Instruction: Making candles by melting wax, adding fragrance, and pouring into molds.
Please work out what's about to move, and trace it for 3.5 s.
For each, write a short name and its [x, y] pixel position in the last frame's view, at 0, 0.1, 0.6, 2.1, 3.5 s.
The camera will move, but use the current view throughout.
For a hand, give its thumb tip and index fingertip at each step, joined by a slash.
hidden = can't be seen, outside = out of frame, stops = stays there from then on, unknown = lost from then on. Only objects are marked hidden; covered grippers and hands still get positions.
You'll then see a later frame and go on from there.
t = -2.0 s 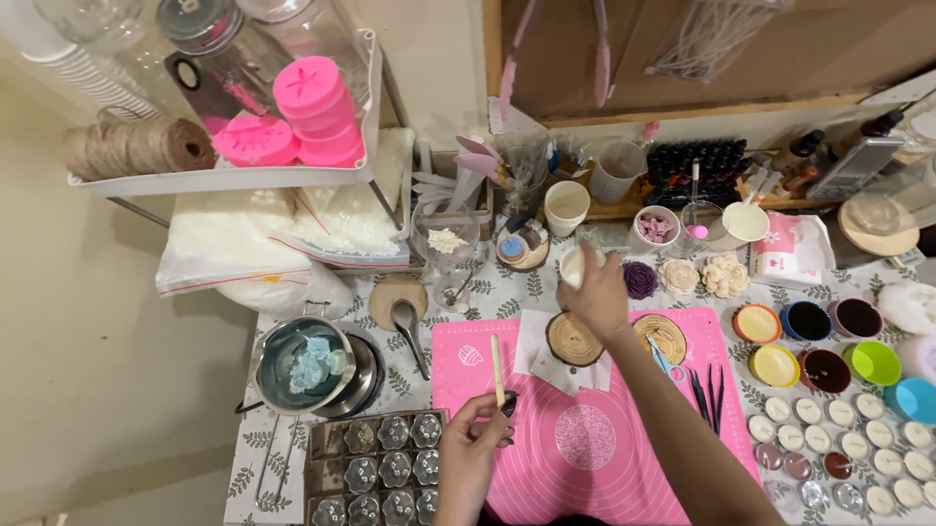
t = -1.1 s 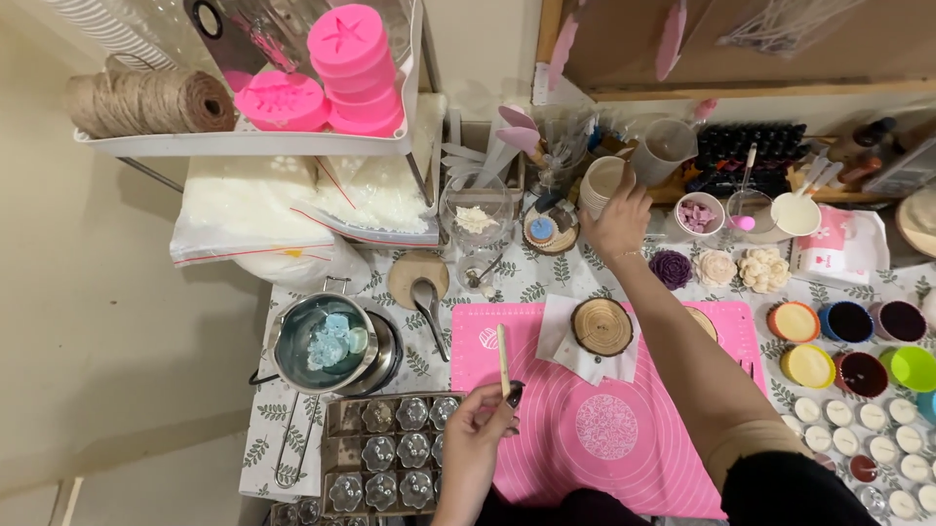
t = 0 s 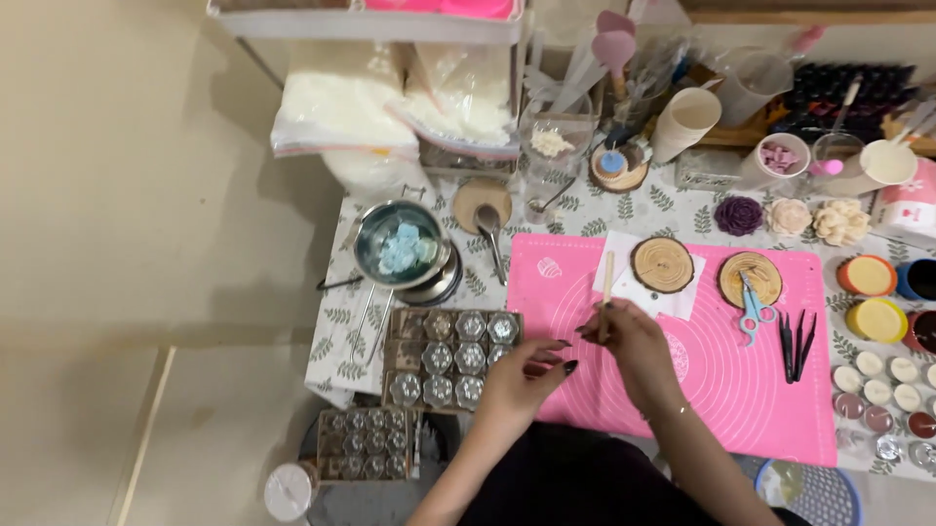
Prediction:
wooden stir stick: [607, 285] [622, 286] [617, 344] [538, 372] [514, 361]
cardboard tray of empty glass molds: [366, 443] [366, 443] [367, 443] [371, 449] [341, 342]
left hand: [562, 370]/[559, 347] [538, 397]/[537, 372] [349, 461]/[335, 454] [346, 490]/[364, 504] [291, 325]/[296, 339]
right hand: [609, 312]/[600, 315] [625, 312]/[616, 312] [617, 357]/[613, 353] [528, 390]/[524, 396] [509, 374]/[518, 371]

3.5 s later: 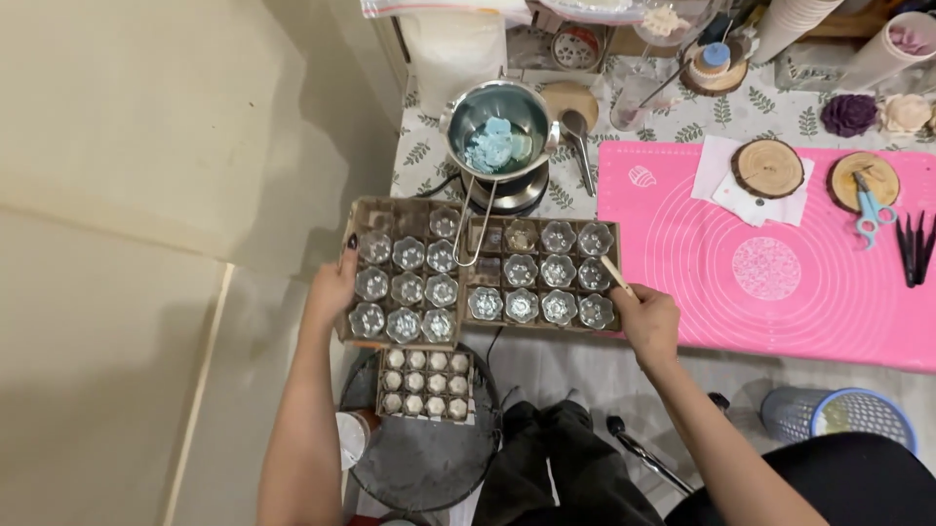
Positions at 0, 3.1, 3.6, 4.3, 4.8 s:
wooden stir stick: [619, 278] [667, 286] [651, 299] hidden hidden
cardboard tray of empty glass molds: [540, 273] [524, 260] stops
cardboard tray of white candles: [426, 383] hidden hidden [665, 321] [734, 283]
right hand: [617, 289]/[620, 290] [670, 301]/[648, 299] [662, 319]/[646, 330] [798, 327]/[764, 333] [821, 272]/[793, 279]

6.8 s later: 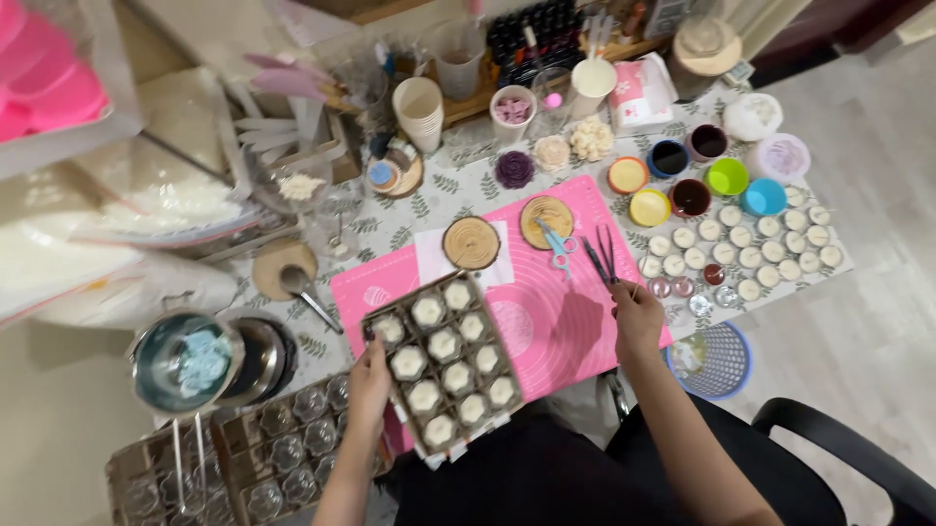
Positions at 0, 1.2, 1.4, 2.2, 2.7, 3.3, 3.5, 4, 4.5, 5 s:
wooden stir stick: hidden hidden [373, 308] [172, 364] [163, 358] [168, 344] [256, 346] [374, 413] [374, 426] [372, 437]
cardboard tray of empty glass molds: [164, 482] [164, 482] [164, 482] [166, 519] [203, 492] [163, 516] [163, 516] outside [156, 525] [161, 522]
left hand: [376, 339]/[391, 352] [382, 401]/[381, 386] [331, 485]/[334, 465] outside outside outside outside [207, 516]/[200, 508] [220, 504]/[216, 505] [231, 499]/[222, 494]
right hand: [615, 284]/[614, 288] [458, 295]/[454, 296] [357, 321]/[361, 318] [187, 360]/[184, 348] [177, 360]/[181, 351] [183, 352]/[196, 344] [257, 362]/[280, 359] [386, 415]/[388, 407] [383, 429]/[390, 415] [387, 435]/[394, 417]

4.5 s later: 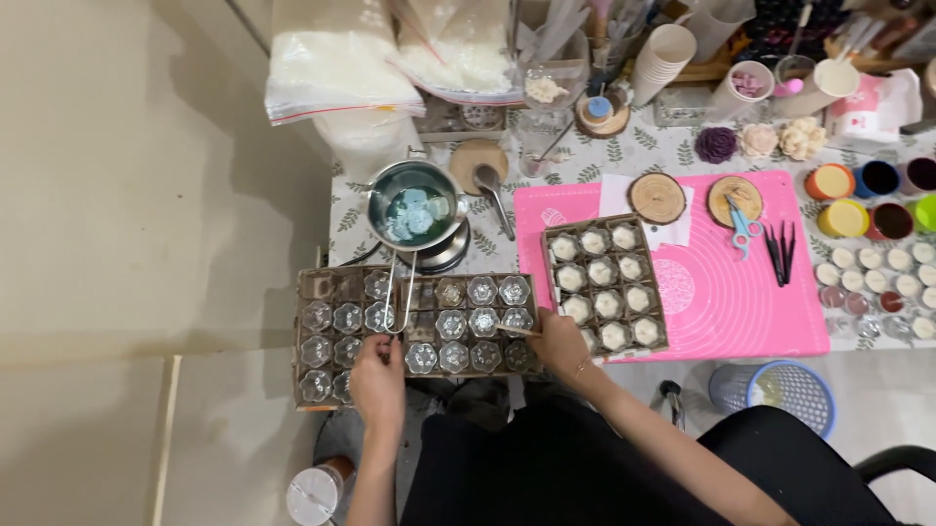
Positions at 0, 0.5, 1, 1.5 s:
wooden stir stick: [521, 330] [515, 340] [549, 313] [602, 291]
left hand: [395, 341]/[386, 342] [393, 343]/[383, 338] [458, 351]/[456, 350] [530, 330]/[523, 309]
right hand: [530, 335]/[538, 326] [531, 342]/[538, 330] [549, 321]/[554, 310] [606, 308]/[604, 306]

